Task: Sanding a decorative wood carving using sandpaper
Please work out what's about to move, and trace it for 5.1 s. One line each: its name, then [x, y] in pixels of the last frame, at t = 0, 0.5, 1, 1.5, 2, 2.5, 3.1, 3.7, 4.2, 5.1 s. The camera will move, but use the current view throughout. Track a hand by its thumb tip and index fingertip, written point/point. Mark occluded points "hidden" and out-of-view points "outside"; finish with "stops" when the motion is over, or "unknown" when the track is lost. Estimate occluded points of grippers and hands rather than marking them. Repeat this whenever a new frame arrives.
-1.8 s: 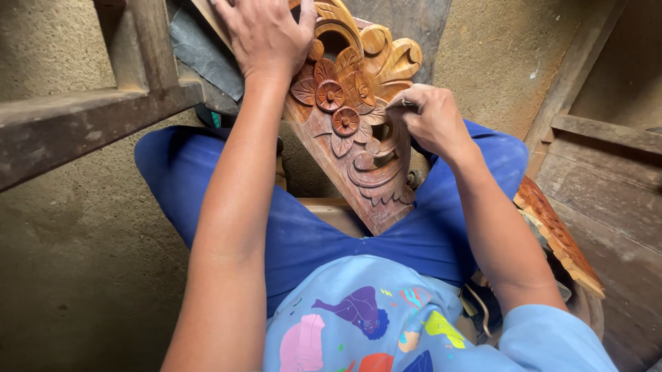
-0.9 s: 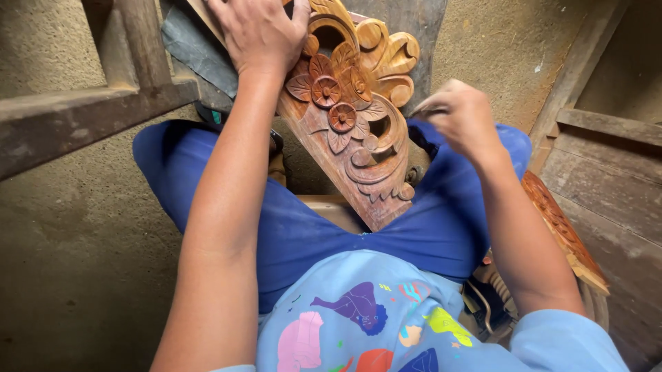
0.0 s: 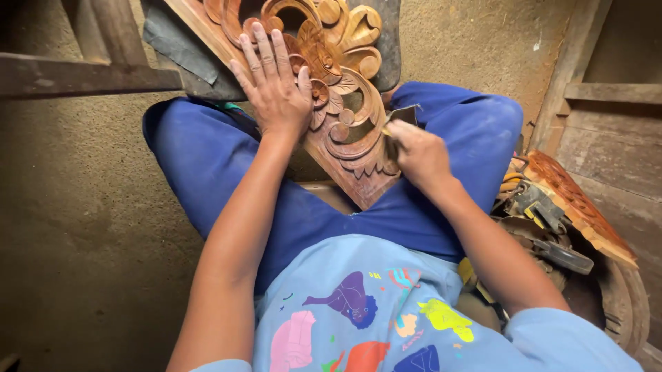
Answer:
folded yellow and grey sandpaper: [401, 118] [400, 147] [384, 117] [392, 134] [394, 120] [390, 128] [384, 72] [291, 162] [246, 104] [247, 54]
left hand: [308, 66]/[273, 29] [329, 103]/[304, 65] [343, 121]/[336, 103] [319, 103]/[313, 84] [320, 102]/[314, 83] [320, 100]/[313, 82] [323, 103]/[315, 83] [281, 136]/[273, 121] [277, 113]/[272, 86] [278, 63]/[260, 37]
right hand: [403, 133]/[391, 113] [405, 168]/[392, 155] [388, 122]/[393, 119] [391, 127]/[388, 127] [385, 121]/[394, 131] [381, 136]/[390, 145] [377, 88]/[377, 79] [306, 116]/[305, 111] outside outside

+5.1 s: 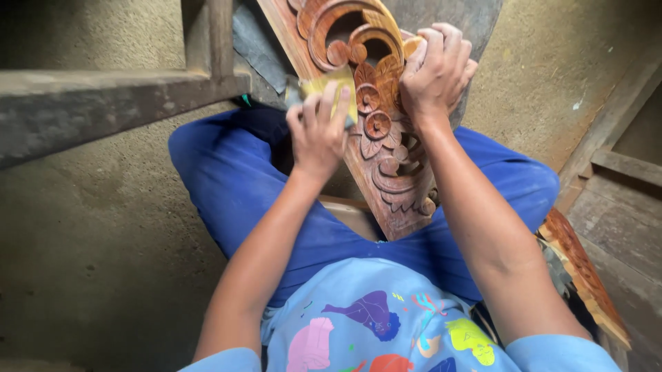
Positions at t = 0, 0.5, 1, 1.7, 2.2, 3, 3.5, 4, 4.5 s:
folded yellow and grey sandpaper: [326, 95] [320, 98] [318, 93] [337, 97] [343, 87] [334, 126] [331, 95] [302, 94] [311, 92]
left hand: [352, 109]/[342, 83] [343, 112]/[343, 80] [338, 121]/[340, 84] [341, 109]/[343, 97] [342, 87]/[342, 92] [342, 128]/[341, 122] [341, 110]/[344, 102] [342, 100]/[334, 103] [339, 100]/[336, 101]

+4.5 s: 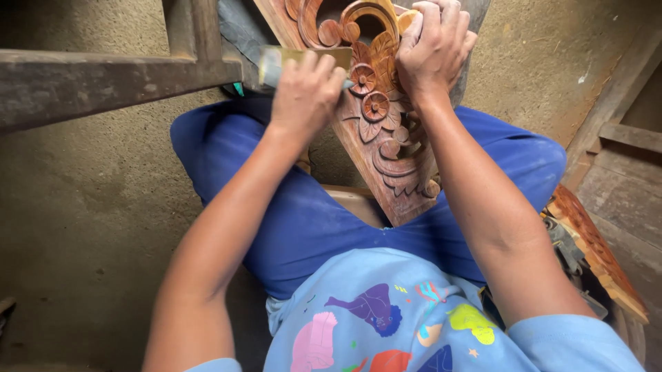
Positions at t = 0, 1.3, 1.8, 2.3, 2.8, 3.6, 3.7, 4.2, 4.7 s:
folded yellow and grey sandpaper: [300, 63] [281, 65] [298, 50] [302, 51] [313, 86] [339, 111] [330, 84] [394, 140] [373, 54]
left hand: [331, 71]/[327, 73] [312, 82]/[317, 72] [336, 86]/[343, 49] [336, 82]/[340, 42] [348, 96]/[348, 62] [358, 127]/[355, 97] [357, 109]/[350, 78] [394, 155]/[408, 139] [299, 4]/outside
right hand: [417, 20]/[420, 6] [404, 9]/outside [412, 2]/outside [414, 7]/outside outside [421, 12]/outside [421, 9]/outside [383, 155]/[394, 119] [361, 72]/[375, 40]

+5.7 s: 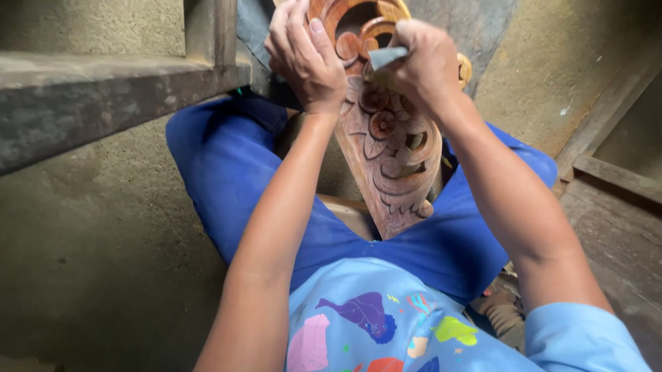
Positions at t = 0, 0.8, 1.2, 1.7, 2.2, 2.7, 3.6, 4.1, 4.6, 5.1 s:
folded yellow and grey sandpaper: [385, 62] [398, 63] [402, 58] [395, 78] [417, 79] [411, 120] [419, 140] [420, 174] [398, 194] [400, 193]
left hand: [318, 26]/[310, 3] [325, 29]/[314, 6] [325, 31]/[314, 9] [329, 26]/[317, 3] [328, 26]/[317, 4] [329, 21]/outside [335, 26]/[319, 6] [405, 168]/[414, 135] [391, 181]/[388, 160] [386, 175]/[388, 167]
right hand: [384, 66]/[400, 58] [396, 64]/[406, 52] [393, 47]/[408, 47] [398, 79]/[408, 78] [408, 70]/[421, 80] [419, 109]/[423, 110] [428, 135]/[428, 124] [410, 155]/[413, 146] [391, 193]/[401, 173] [405, 185]/[410, 162]

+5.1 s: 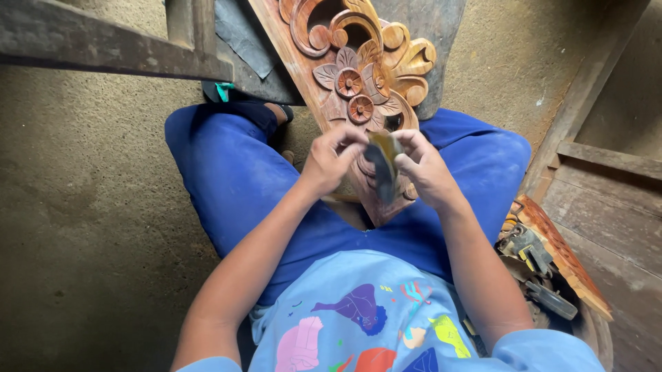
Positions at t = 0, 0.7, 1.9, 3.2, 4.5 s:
folded yellow and grey sandpaper: [382, 163] [383, 185] [366, 96] [359, 90] [380, 103]
left hand: [367, 147]/[368, 139] [366, 162]/[368, 157] [311, 23]/[305, 7] [313, 26]/[308, 14] [312, 27]/[309, 16]
right hand: [386, 156]/[389, 136] [372, 168]/[373, 158] [356, 85]/[370, 84] [359, 81]/[365, 81] [375, 88]/[386, 95]

